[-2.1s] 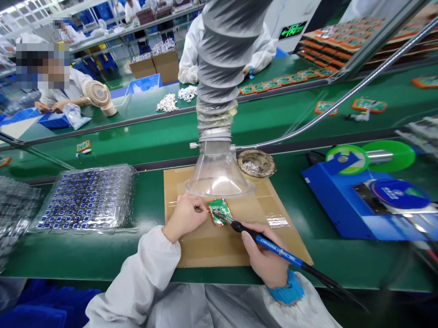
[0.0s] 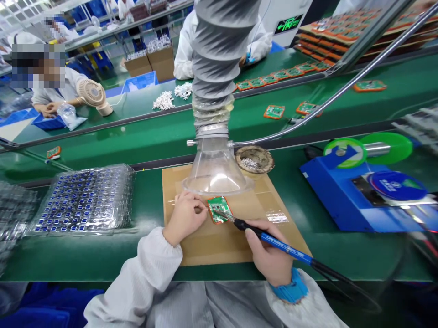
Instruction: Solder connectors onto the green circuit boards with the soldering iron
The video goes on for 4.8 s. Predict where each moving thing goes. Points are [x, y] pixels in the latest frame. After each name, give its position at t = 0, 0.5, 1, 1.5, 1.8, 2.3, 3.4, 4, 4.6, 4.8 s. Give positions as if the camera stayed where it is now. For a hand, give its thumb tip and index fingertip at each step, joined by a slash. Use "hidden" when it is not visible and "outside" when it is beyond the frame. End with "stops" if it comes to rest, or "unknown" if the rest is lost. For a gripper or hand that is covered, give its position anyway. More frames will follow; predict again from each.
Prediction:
blue and black soldering iron: [267, 238] [263, 239] [263, 239] [261, 242] [261, 240] [308, 226] [293, 236] [298, 214] [290, 228] [290, 225]
green circuit board with orange rim: [219, 209] [219, 207] [220, 207] [220, 208] [220, 207] [220, 208] [220, 209] [223, 216] [160, 137] [93, 154]
left hand: [204, 209]/[206, 215] [205, 209]/[207, 214] [205, 208]/[207, 215] [205, 209]/[207, 214] [205, 208]/[207, 214] [205, 208]/[207, 214] [205, 209]/[206, 215] [200, 212]/[199, 217] [153, 150]/[151, 146] [179, 152]/[180, 146]
right hand: [247, 228]/[245, 225] [240, 228]/[239, 224] [240, 228]/[240, 225] [239, 229]/[239, 227] [240, 229]/[240, 226] [281, 211]/[280, 210] [270, 222]/[270, 220] [275, 202]/[282, 190] [268, 216]/[272, 206] [270, 215]/[272, 206]

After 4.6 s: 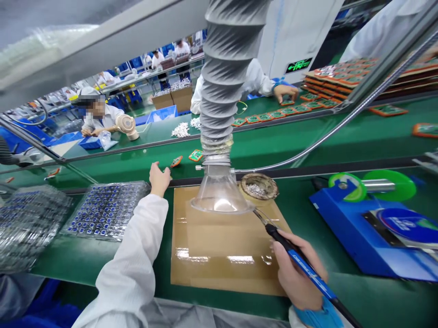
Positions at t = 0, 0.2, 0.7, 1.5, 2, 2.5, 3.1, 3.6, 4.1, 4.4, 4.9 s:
blue and black soldering iron: [296, 258] [294, 254] [296, 254] [225, 261] [227, 262] [232, 266] [242, 267] [243, 259] [258, 263] [263, 271] [262, 272]
green circuit board with orange rim: [177, 162] [119, 176] stops
green circuit board with orange rim: [196, 156] [196, 156] [197, 158] [184, 256] [186, 259] [194, 254] [196, 254] [205, 239] [211, 239] [210, 236] [209, 233]
small blue connector: hidden hidden hidden hidden hidden [119, 210] [208, 247] hidden hidden hidden hidden
left hand: [170, 171]/[168, 167] [192, 173]/[193, 169] [193, 173]/[192, 174] [157, 240]/[169, 237] [111, 209]/[113, 207] [125, 207]/[126, 209] [208, 237]/[205, 239] [217, 247]/[219, 249] [206, 238]/[206, 244] stops
right hand: [272, 242]/[278, 233] [273, 241]/[276, 232] [275, 238]/[278, 231] [214, 255]/[213, 238] [216, 255]/[218, 237] [220, 255]/[220, 238] [222, 252]/[225, 237] [221, 244]/[226, 235] [237, 246]/[238, 237] [243, 257]/[240, 255] [239, 257]/[237, 253]

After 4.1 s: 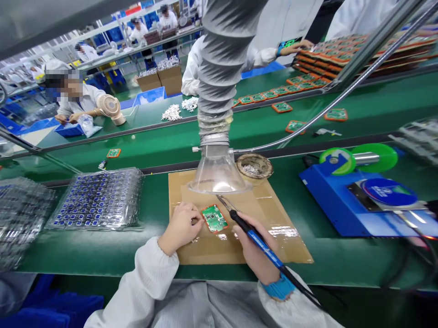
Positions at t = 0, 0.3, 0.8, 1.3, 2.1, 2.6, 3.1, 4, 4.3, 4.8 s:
blue and black soldering iron: [255, 237] [260, 244] [258, 245] [241, 242] [257, 244] [252, 246] [251, 247] [252, 248] [255, 247] [313, 222]
left hand: [202, 219]/[203, 225] [199, 220]/[200, 226] [201, 221]/[201, 226] [210, 231]/[210, 236] [200, 221]/[200, 226] stops
right hand: [234, 224]/[235, 215] [240, 233]/[238, 232] [236, 234]/[235, 230] [216, 228]/[220, 218] [236, 235]/[235, 231] [232, 235]/[231, 234] [232, 235]/[232, 235] [231, 235]/[231, 235] [234, 235]/[233, 235] [290, 207]/[290, 202]

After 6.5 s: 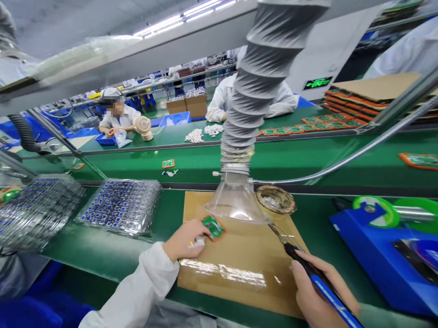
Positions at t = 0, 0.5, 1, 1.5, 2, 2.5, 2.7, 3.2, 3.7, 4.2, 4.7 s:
blue and black soldering iron: [322, 286] [242, 272] [246, 279] [250, 275] [246, 275] [245, 272] [249, 278] [251, 283] [249, 276] [250, 271] [280, 286]
green circuit board with orange rim: [213, 227] [218, 250] [220, 248] [224, 249] [220, 249] [221, 249] [220, 249] [220, 246] [223, 242] stops
left hand: [202, 241]/[211, 237] [154, 234]/[164, 229] [122, 208]/[123, 208] [132, 211]/[136, 206] [135, 208]/[138, 211] [132, 208]/[133, 210] [163, 230]/[159, 235] [222, 267]/[220, 273] [221, 265]/[220, 272] [221, 260]/[220, 266] [211, 243]/[212, 249]
right hand: [293, 259]/[295, 254] [229, 261]/[227, 243] [232, 263]/[233, 246] [232, 261]/[233, 244] [230, 260]/[232, 244] [231, 258]/[232, 244] [231, 262]/[233, 247] [223, 264]/[231, 249] [224, 260]/[229, 251] [225, 255]/[230, 248] [254, 264]/[253, 257]

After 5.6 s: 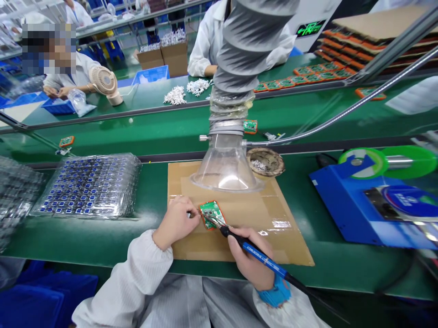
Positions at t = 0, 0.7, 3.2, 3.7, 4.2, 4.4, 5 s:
blue and black soldering iron: [253, 251] [253, 253] [309, 238] [225, 235] [227, 236] [230, 237] [249, 243]
green circuit board with orange rim: [211, 215] [212, 216] [93, 133] stops
green circuit board with orange rim: [250, 127] hidden [198, 204] [199, 220] [204, 231] [207, 229] [215, 235]
left hand: [197, 215]/[197, 221] [196, 215]/[197, 221] [188, 216]/[198, 214] [89, 205]/[99, 198] [85, 200]/[89, 200] [87, 201]/[90, 204] [214, 234]/[206, 234]
right hand: [230, 235]/[229, 233] [230, 237]/[229, 235] [285, 220]/[290, 216] [211, 232]/[209, 214] [214, 229]/[213, 212] [215, 226]/[215, 210] [226, 229]/[229, 213]

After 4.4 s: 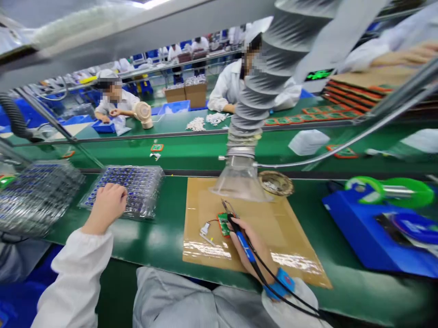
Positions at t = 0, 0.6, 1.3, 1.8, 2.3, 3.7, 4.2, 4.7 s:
blue and black soldering iron: [244, 244] [262, 247] [256, 244] [255, 242] [254, 245] [274, 252] [273, 255] [274, 256]
left hand: [127, 196]/[128, 198] [230, 235]/[223, 236] [231, 235]/[228, 239] [230, 233]/[228, 240] [223, 228]/[223, 234] [218, 223]/[218, 228] stops
right hand: [231, 233]/[230, 220] [241, 233]/[244, 220] [232, 231]/[238, 222] [232, 232]/[239, 222] [235, 231]/[240, 224] [254, 240]/[253, 238] stops

